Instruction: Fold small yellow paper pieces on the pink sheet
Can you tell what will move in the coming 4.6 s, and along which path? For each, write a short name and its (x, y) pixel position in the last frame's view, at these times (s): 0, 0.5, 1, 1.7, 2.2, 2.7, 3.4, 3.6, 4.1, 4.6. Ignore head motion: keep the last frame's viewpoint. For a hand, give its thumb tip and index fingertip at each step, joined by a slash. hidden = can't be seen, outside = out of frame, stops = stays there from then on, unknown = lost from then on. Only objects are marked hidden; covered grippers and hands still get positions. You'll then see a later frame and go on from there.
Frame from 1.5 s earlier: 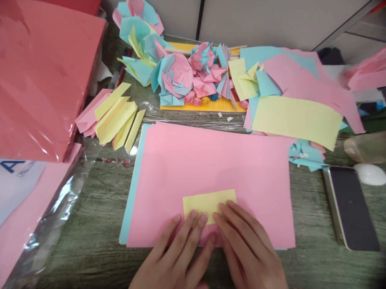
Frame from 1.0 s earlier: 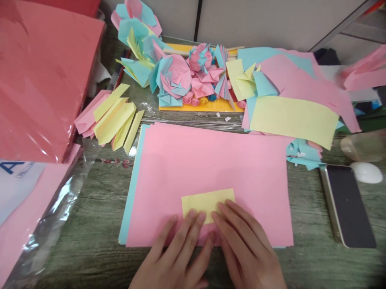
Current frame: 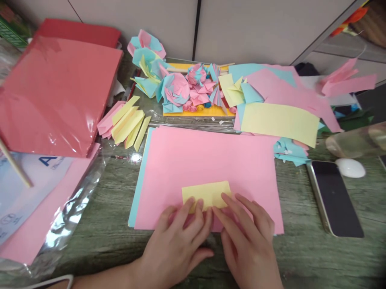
small yellow paper piece: (207, 197) (207, 197) (206, 196) (206, 198) (207, 196) (207, 196) (209, 199) (208, 212) (213, 230) (211, 222)
left hand: (214, 250)/(212, 212) (217, 250)/(217, 212) (216, 246)/(217, 211) (189, 246)/(185, 219) (195, 253)/(196, 214) (195, 245)/(196, 214) (194, 221)/(197, 219) (194, 206)/(200, 206) (209, 205)/(215, 199) (213, 210)/(204, 212)
right hand: (225, 223)/(215, 211) (238, 224)/(226, 210) (237, 229)/(229, 207) (234, 228)/(228, 208) (220, 232)/(213, 210) (241, 227)/(233, 211) (234, 219)/(224, 216) (221, 221)/(214, 221) (214, 214)/(212, 213) (214, 214)/(216, 214)

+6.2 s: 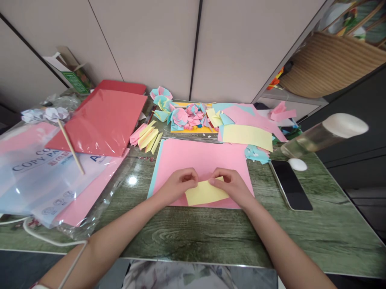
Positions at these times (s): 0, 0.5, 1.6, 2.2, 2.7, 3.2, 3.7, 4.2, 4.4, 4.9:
small yellow paper piece: (206, 193) (215, 182) (207, 207) (202, 193) (200, 183) (207, 198) (196, 183) (199, 184) (201, 188) (213, 184)
left hand: (197, 184)/(196, 186) (188, 167)/(189, 168) (202, 198)/(202, 196) (198, 177)/(196, 180) (191, 168)/(189, 170) (202, 184)/(200, 185) (187, 165)/(184, 168) (194, 174)/(190, 175) (199, 182)/(196, 182) (194, 179)/(192, 180)
right hand: (209, 180)/(211, 183) (221, 170)/(222, 174) (203, 196)/(206, 196) (212, 187)/(213, 188) (219, 173)/(217, 174) (206, 186)/(210, 189) (217, 181)/(219, 183) (209, 178)/(210, 181) (209, 182)/(210, 185) (221, 173)/(223, 177)

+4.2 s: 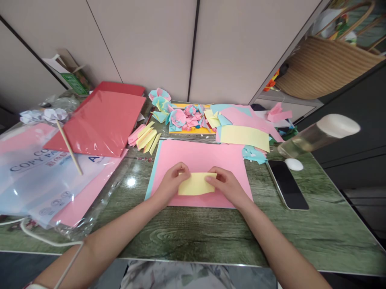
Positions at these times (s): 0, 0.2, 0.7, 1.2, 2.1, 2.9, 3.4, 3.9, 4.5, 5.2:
small yellow paper piece: (197, 184) (199, 188) (210, 184) (206, 195) (193, 201) (195, 196) (200, 185) stops
left hand: (192, 174)/(188, 175) (197, 181)/(194, 181) (192, 178)/(190, 180) (197, 183)/(197, 183) (200, 177)/(205, 189) (201, 181)/(202, 179) (191, 181)/(198, 171) (190, 185)/(202, 174) (194, 185)/(202, 173) (194, 185)/(203, 172)
right hand: (206, 178)/(207, 181) (206, 182)/(208, 184) (218, 173)/(220, 177) (206, 187)/(208, 188) (204, 190)/(204, 192) (204, 183)/(204, 174) (213, 170)/(209, 170) stops

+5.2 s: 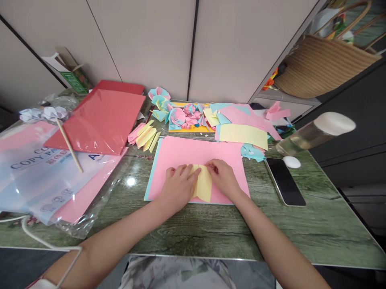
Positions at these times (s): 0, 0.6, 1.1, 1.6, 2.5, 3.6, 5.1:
left hand: (194, 182)/(202, 170) (195, 191)/(202, 176) (195, 190)/(202, 177) (198, 190)/(199, 173) (200, 191)/(201, 175) (198, 187)/(203, 174) (200, 191)/(203, 178)
right hand: (210, 168)/(206, 167) (211, 167)/(208, 164) (211, 167)/(207, 163) (212, 166)/(208, 163) (212, 167)/(206, 164) (214, 166)/(209, 157) (217, 166)/(211, 157)

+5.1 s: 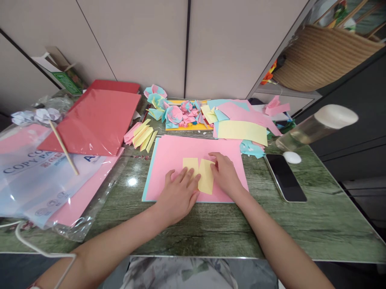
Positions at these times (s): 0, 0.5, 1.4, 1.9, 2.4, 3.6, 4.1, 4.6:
small yellow paper piece: (200, 175) (200, 174) (203, 173) (203, 174) (204, 174) (213, 173) (221, 161) (203, 165)
small yellow paper piece: hidden hidden hidden hidden hidden (191, 170) (191, 168) (171, 155)
left hand: (198, 190)/(201, 176) (201, 193)/(202, 177) (205, 203)/(202, 181) (205, 202)/(202, 181) (204, 201)/(202, 181) (211, 214)/(205, 183) (200, 200)/(201, 182) (189, 184)/(192, 174)
right hand: (215, 165)/(209, 155) (216, 164)/(211, 154) (220, 165)/(212, 153) (220, 165)/(212, 153) (220, 165)/(212, 153) (224, 164)/(217, 150) (233, 155)/(231, 145) (218, 169)/(212, 163)

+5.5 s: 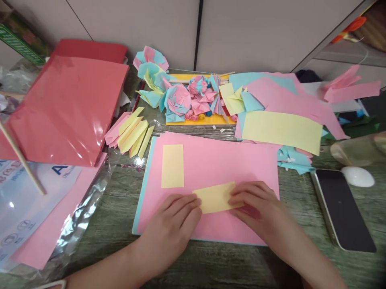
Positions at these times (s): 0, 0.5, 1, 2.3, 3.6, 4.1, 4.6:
small yellow paper piece: (216, 198) (213, 190) (211, 182) (209, 199) stops
left hand: (193, 218)/(201, 215) (200, 230)/(211, 220) (211, 236)/(214, 202) (218, 265)/(221, 221) (216, 263)/(221, 221) (216, 262)/(220, 221) unknown
right hand: (231, 210)/(231, 206) (228, 197)/(226, 199) (227, 189)/(224, 192) (224, 194)/(225, 196) (225, 191)/(227, 195) stops

